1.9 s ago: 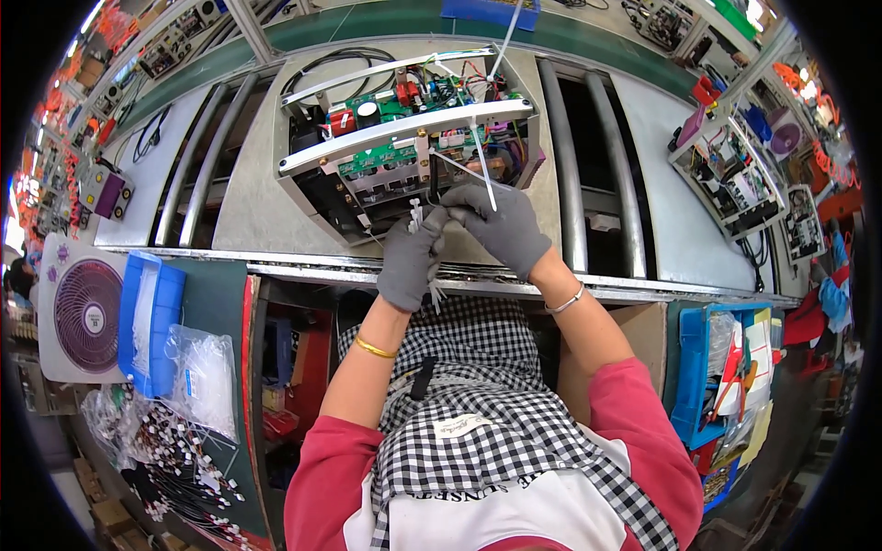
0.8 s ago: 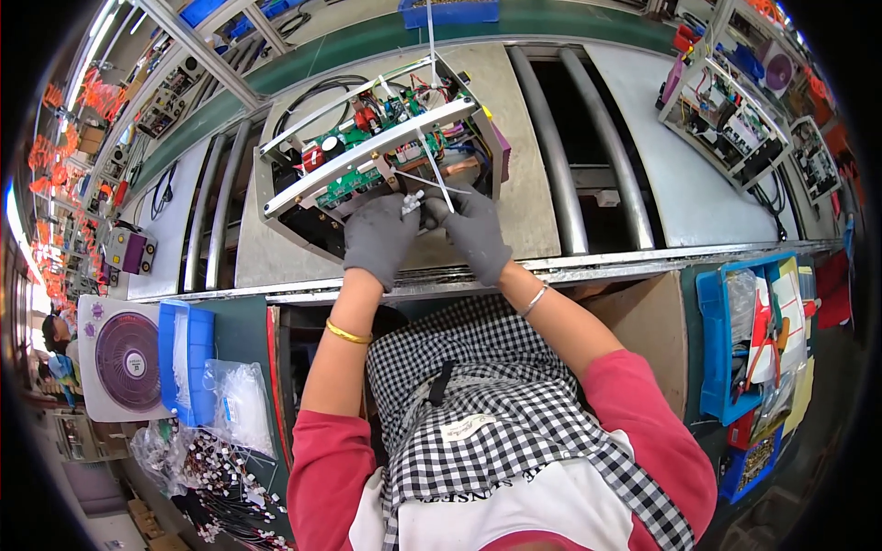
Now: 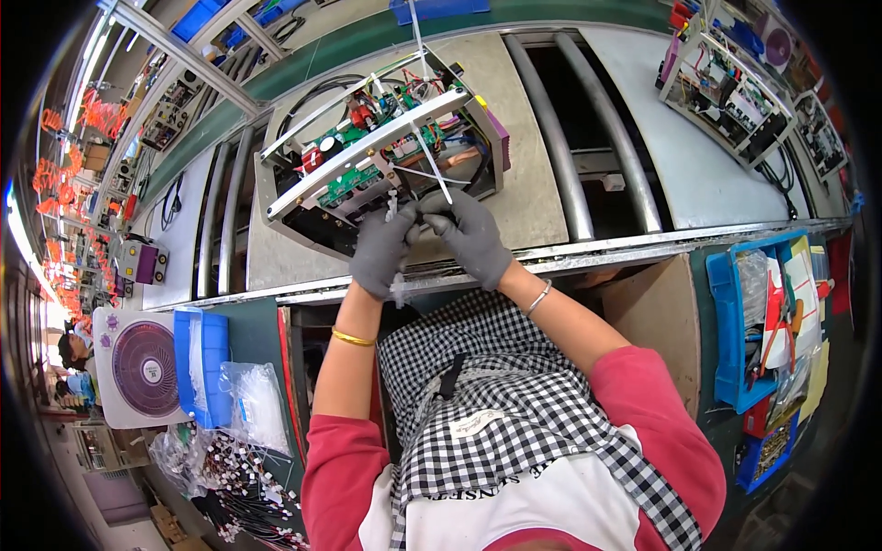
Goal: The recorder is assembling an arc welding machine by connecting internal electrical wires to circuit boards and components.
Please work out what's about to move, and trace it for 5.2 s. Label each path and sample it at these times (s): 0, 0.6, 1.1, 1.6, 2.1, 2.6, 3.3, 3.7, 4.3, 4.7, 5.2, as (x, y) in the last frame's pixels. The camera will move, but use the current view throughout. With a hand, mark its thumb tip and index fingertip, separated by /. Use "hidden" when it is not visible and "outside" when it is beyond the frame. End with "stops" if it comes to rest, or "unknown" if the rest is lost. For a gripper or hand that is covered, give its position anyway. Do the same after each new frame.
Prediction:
open arc welding machine: (382, 154) (382, 154) (382, 154) (382, 154) (387, 159) (394, 152) (401, 166) (391, 163) (390, 176) stops
bunch of white zip ties: (393, 225) (404, 218) (407, 215) (395, 254) (334, 260) (314, 233) (231, 191) (470, 290) (390, 285) stops
left hand: (416, 210)/(422, 226) (424, 200)/(425, 214) (426, 196)/(430, 220) (415, 237)/(423, 238) (345, 245)/(312, 230) (321, 225)/(311, 218) (248, 168)/(248, 156) (485, 279)/(473, 244) (402, 275)/(399, 262) (406, 266)/(409, 262) (397, 249)/(402, 259)
right hand: (432, 215)/(429, 206) (441, 227)/(438, 218) (440, 218)/(441, 212) (421, 157)/(444, 180) (540, 79)/(522, 93) (499, 91)/(484, 94) (500, 110)/(507, 83) (467, 105)/(466, 99) (482, 243)/(487, 229) (414, 247)/(428, 241) (424, 254)/(425, 245)

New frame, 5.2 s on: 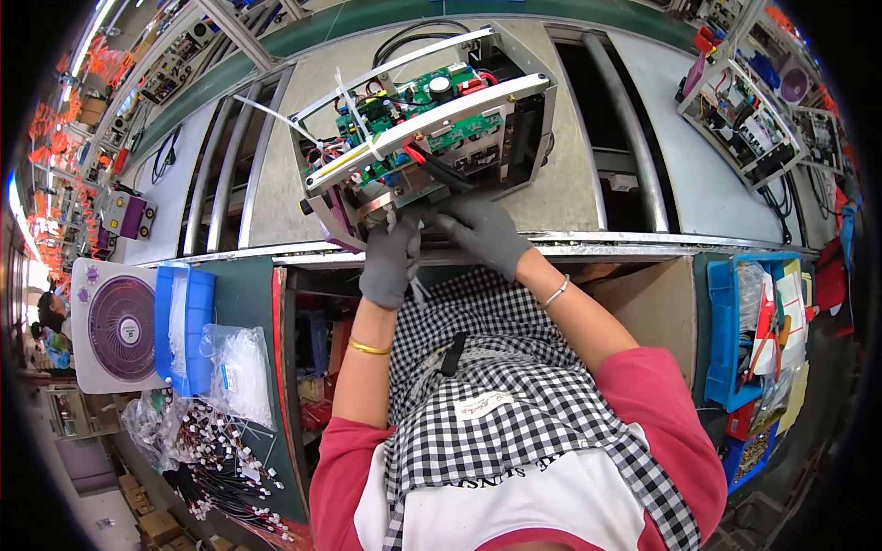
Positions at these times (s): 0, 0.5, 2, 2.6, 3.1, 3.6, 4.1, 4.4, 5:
bunch of white zip ties: (400, 245) (386, 224) (399, 229) (407, 234) (385, 207) (422, 236) (367, 197) (373, 212) (371, 209)
white zip tie: hidden hidden hidden (399, 226) (427, 221) hidden hidden hidden hidden
left hand: (412, 215)/(415, 226) (404, 215)/(394, 216) (409, 222)/(398, 217) (413, 223)/(388, 188) (399, 186)/(375, 169) (374, 169)/(393, 183) (379, 172)/(394, 168) (384, 192)/(388, 184) (383, 178)/(375, 160)
right hand: (441, 223)/(440, 215) (474, 200)/(474, 196) (479, 201)/(475, 200) (420, 223)/(416, 204) (497, 227)/(496, 227) (414, 194)/(426, 192) (411, 180)/(418, 169) (415, 187)/(408, 171) (426, 196)/(421, 180)

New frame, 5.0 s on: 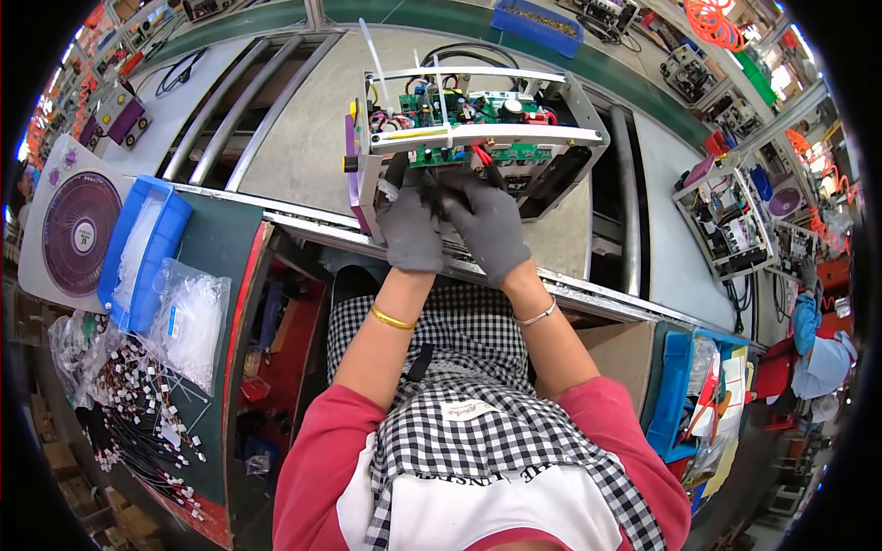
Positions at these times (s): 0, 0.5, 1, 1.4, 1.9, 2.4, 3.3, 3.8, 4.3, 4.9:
bunch of white zip ties: (390, 193) (384, 199) (395, 202) (385, 181) (415, 197) (450, 217) (438, 217) (427, 225) (415, 219) (419, 221)
white zip tie: hidden hidden hidden hidden (422, 177) (448, 191) stops
left hand: (415, 167)/(411, 149) (411, 176)/(417, 161) (415, 187)/(413, 183) (399, 170)/(410, 181) (400, 163)/(430, 156) (481, 209)/(464, 194) (454, 214)/(440, 191) (438, 223)/(431, 195) (446, 222)/(432, 211) (449, 224)/(438, 213)
right hand: (451, 198)/(450, 183) (435, 194)/(437, 183) (436, 196)/(434, 184) (424, 190)/(426, 184) (431, 203)/(427, 202) (480, 219)/(486, 194) (468, 224)/(473, 210) (457, 238)/(463, 208) (541, 200)/(544, 193) (509, 202)/(522, 190)

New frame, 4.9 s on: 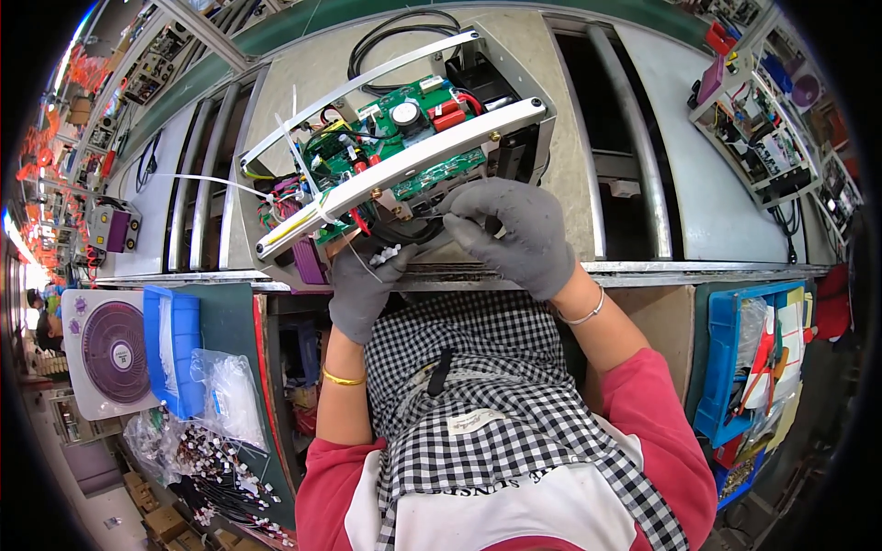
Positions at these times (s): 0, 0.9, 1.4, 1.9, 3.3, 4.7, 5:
bunch of white zip ties: (384, 256) (412, 259) (416, 237) (419, 243) (448, 291) (383, 235) (378, 230)
white zip tie: (434, 216) (410, 225) (421, 235) hidden (421, 260) (405, 231) (406, 236)
left hand: (416, 250)/(404, 237) (431, 248)/(435, 251) (429, 218)/(435, 222) (433, 228)/(435, 229) (425, 227)/(433, 242) (411, 220)/(398, 217) (410, 215)/(395, 214)
right hand: (455, 223)/(463, 208) (446, 205)/(450, 190) (458, 211)/(463, 195) (450, 219)/(452, 204) (453, 235)/(452, 221) (409, 249)/(408, 236) (433, 243)/(436, 227)

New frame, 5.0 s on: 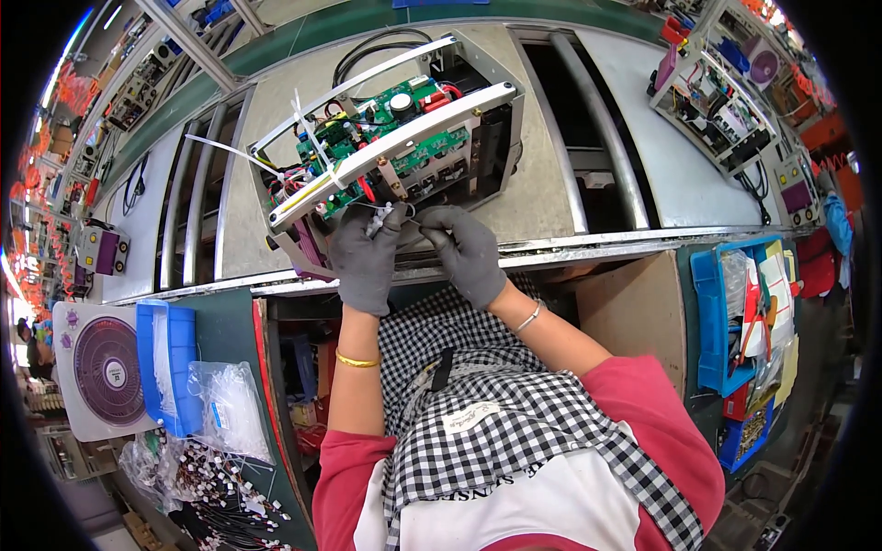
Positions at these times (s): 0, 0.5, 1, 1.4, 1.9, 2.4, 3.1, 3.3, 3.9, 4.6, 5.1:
open arc welding machine: (390, 149) (390, 149) (390, 149) (393, 148) (399, 154) (410, 149) (430, 148) (428, 145) stops
bunch of white zip ties: (376, 223) (385, 221) (365, 230) (372, 224) (398, 255) (418, 258) (442, 249) (444, 247) (435, 250) (402, 282) (370, 296)
white zip tie: (411, 212) (415, 210) (427, 234) stops
white zip tie: hidden hidden hidden hidden hidden hidden hidden hidden hidden (392, 261) (387, 223)
left hand: (406, 206)/(391, 209) (415, 208)/(399, 209) (387, 206)/(388, 212) (396, 196)/(396, 204) (399, 201)/(403, 205) (418, 199)/(433, 204) (439, 202)/(450, 205) (425, 184)/(433, 187) (453, 244)/(445, 228) (436, 247)/(448, 237) (383, 284)/(373, 264)
right hand: (429, 232)/(431, 217) (423, 242)/(418, 231) (420, 206)/(429, 168) (396, 186)/(388, 133) (402, 178)/(392, 138) (431, 177)/(403, 136) (458, 174)/(427, 116) (457, 174)/(436, 119) (467, 252)/(458, 213) (475, 233)/(465, 224) (424, 193)/(442, 147)

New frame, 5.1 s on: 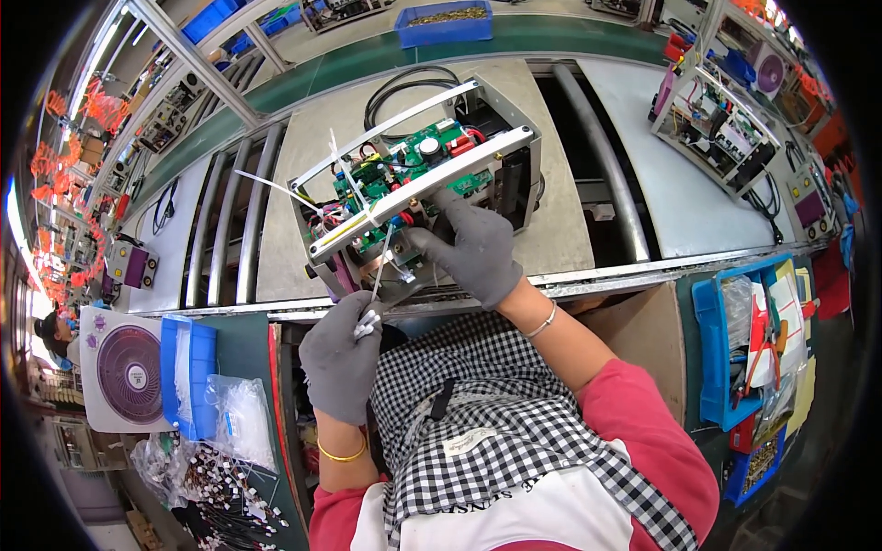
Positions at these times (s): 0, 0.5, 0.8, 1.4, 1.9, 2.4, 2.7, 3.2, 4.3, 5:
bunch of white zip ties: (365, 326) (388, 282) (399, 257) (392, 274) (394, 270) (405, 277) (441, 295) (405, 248) (361, 316) (280, 296)
white zip tie: (382, 262) (396, 236) (397, 238) (399, 241) (407, 241) (408, 239) (423, 243) (423, 231) (468, 229) (479, 261)
left hand: (377, 317)/(368, 299) (392, 276)/(383, 272) (397, 256)/(383, 255) (399, 274)/(395, 243) (416, 259)/(403, 243) (391, 282)/(407, 242) (439, 292)/(444, 261) (418, 250)/(385, 190) (374, 281)/(340, 239) (346, 285)/(295, 270)
right hand: (414, 235)/(430, 192) (424, 232)/(433, 191) (438, 201)/(425, 204) (440, 252)/(429, 237) (434, 252)/(437, 238) (426, 255)/(433, 240) (437, 226)/(442, 209) (445, 236)/(461, 261) (531, 196)/(545, 229) (535, 194)/(534, 183)

